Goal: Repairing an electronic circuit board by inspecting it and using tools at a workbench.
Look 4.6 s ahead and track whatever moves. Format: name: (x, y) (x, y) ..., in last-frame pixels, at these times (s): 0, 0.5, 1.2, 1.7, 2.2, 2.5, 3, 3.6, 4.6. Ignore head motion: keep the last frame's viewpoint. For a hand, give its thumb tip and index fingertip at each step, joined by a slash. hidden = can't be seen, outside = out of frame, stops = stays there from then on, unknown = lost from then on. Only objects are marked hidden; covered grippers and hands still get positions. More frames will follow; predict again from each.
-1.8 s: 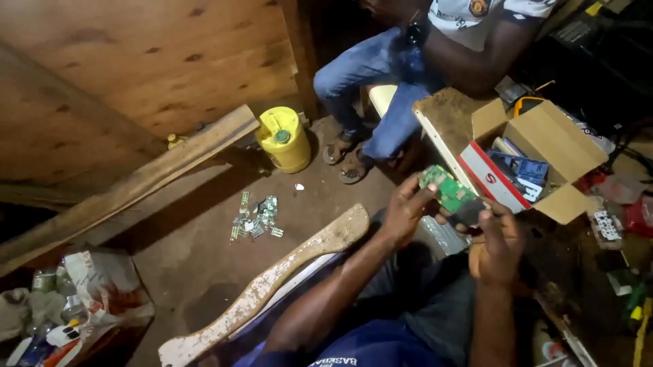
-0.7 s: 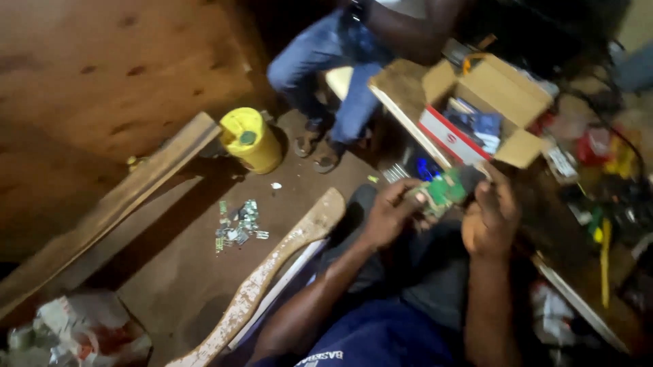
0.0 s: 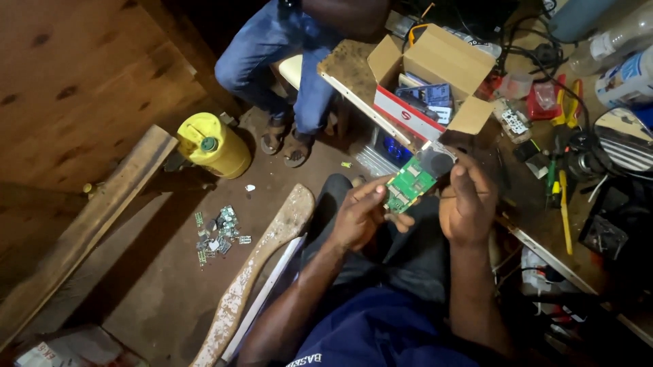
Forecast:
green circuit board: (419, 176) (423, 182) (424, 178) (428, 182) (430, 182) (429, 183) (429, 189) (390, 178) (370, 189)
left hand: (385, 189)/(404, 176) (384, 191)/(412, 183) (415, 212)/(403, 177) (418, 215)/(395, 169) (415, 213)/(404, 176) (409, 210)/(403, 179) (410, 207)/(411, 184) (385, 201)/(381, 160) (355, 187)/(378, 164)
right hand: (462, 165)/(449, 146) (466, 170)/(453, 151) (461, 170)/(448, 148) (476, 173)/(457, 146) (475, 173)/(453, 152) (475, 174)/(451, 154) (468, 188)/(450, 148) (393, 184)/(401, 146) (378, 185)/(399, 161)

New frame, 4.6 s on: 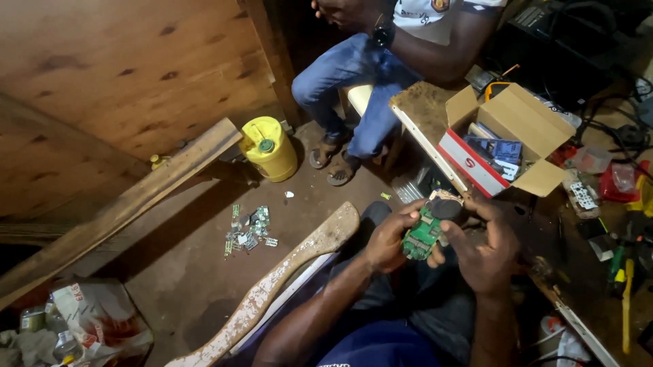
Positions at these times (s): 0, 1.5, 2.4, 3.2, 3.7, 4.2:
green circuit board: (431, 224) (436, 232) (438, 239) (446, 236) stops
left hand: (416, 219)/(442, 202) (422, 214)/(452, 231) (430, 215)/(456, 242) (432, 212)/(464, 235) (433, 206)/(472, 233) (440, 213)/(469, 238)
right hand: (441, 222)/(467, 204) (458, 227)/(476, 206) (459, 233)/(476, 205) (480, 231)/(486, 211) (486, 227)/(490, 210) (478, 232)/(489, 212)

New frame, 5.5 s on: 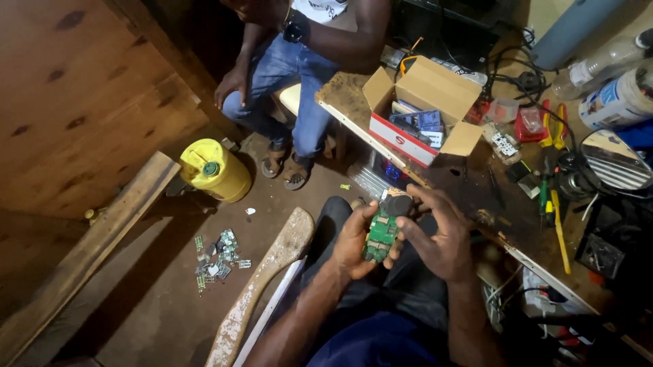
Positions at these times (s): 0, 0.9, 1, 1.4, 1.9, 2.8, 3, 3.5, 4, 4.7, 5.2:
green circuit board: (387, 225) (389, 227) (389, 227) (387, 228) (390, 230) (399, 226) (400, 227) (400, 228) (401, 227) (383, 212) (342, 199)
left hand: (377, 205)/(402, 226) (378, 203)/(408, 223) (380, 203)/(408, 223) (377, 204)/(405, 226) (378, 204)/(407, 229) (386, 200)/(416, 225) (388, 201)/(419, 222) (389, 201)/(418, 225) (392, 200)/(419, 224) (369, 189)/(397, 208) (325, 183)/(353, 189)
right hand: (400, 217)/(410, 187) (413, 211)/(417, 197) (414, 212)/(416, 201) (418, 212)/(415, 207) (420, 208)/(419, 216) (429, 209)/(429, 206) (420, 213)/(419, 209) (430, 213)/(430, 207) (430, 211)/(431, 205) (412, 206)/(424, 192) (358, 234)/(350, 228)

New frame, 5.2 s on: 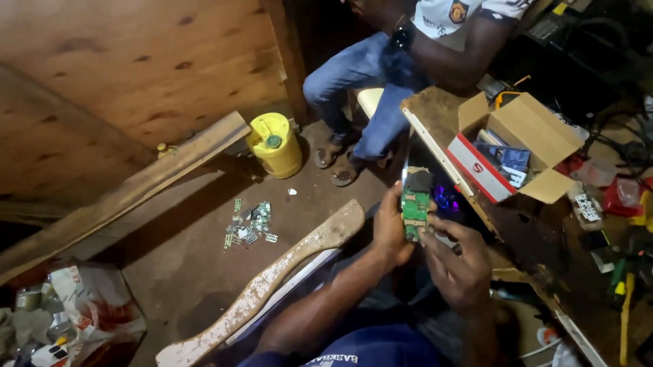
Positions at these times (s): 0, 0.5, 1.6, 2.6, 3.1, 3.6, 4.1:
green circuit board: (416, 203) (418, 199) (425, 204) (436, 211) (447, 216) (470, 231) (496, 227)
left hand: (400, 184)/(427, 197) (398, 180)/(428, 191) (404, 186)/(433, 195) (413, 194)/(441, 202) (436, 195)/(461, 212) (463, 201)/(481, 229) (474, 217)/(482, 227)
right hand: (426, 240)/(422, 231) (426, 239)/(428, 237) (435, 247)/(438, 242) (442, 250)/(443, 254) (458, 251)/(448, 254) (475, 253)/(465, 264) (492, 250)/(487, 249)

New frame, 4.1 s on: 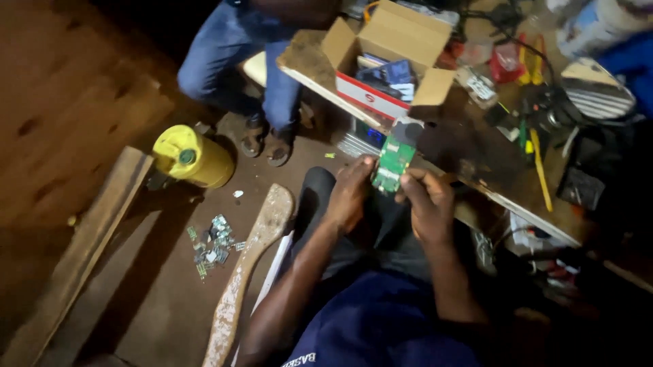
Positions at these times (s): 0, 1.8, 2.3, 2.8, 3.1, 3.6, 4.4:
green circuit board: (397, 155) (369, 140) (392, 146) (410, 151) (414, 150) (434, 148) (443, 148)
dark metal circuit board holder: (586, 175) (586, 175) (586, 175) (586, 175) (586, 175) (586, 175) (589, 138)
left hand: (371, 157)/(383, 162) (367, 155)/(373, 155) (383, 161)/(387, 159) (403, 167)/(405, 167) (405, 166)/(407, 166) (419, 165)/(421, 167) (427, 164)/(425, 169)
right hand: (405, 177)/(402, 176) (434, 112)/(401, 108) (449, 123)/(452, 121) (474, 136)/(471, 119) (460, 124)/(459, 110) (569, 138)/(584, 131) (562, 156)/(604, 148)

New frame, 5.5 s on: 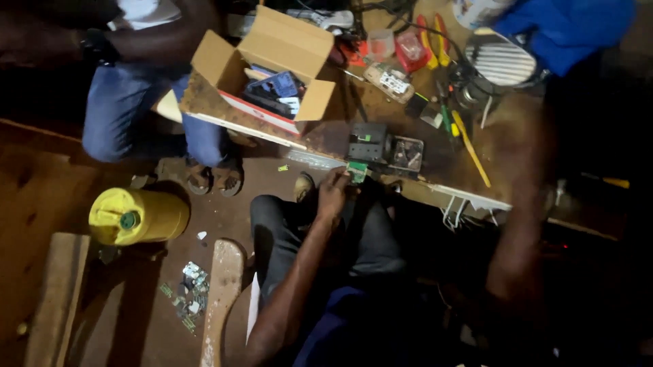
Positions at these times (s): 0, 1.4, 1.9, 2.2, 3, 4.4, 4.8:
dark metal circuit board holder: (384, 146) (384, 146) (384, 146) (384, 146) (375, 130) (376, 138) (366, 136)
left hand: (347, 173)/(350, 171) (328, 178)/(330, 177) (329, 177)/(333, 178) (333, 179)/(337, 180) (352, 161)/(357, 166) (341, 164)/(343, 166) (344, 162)/(348, 161)

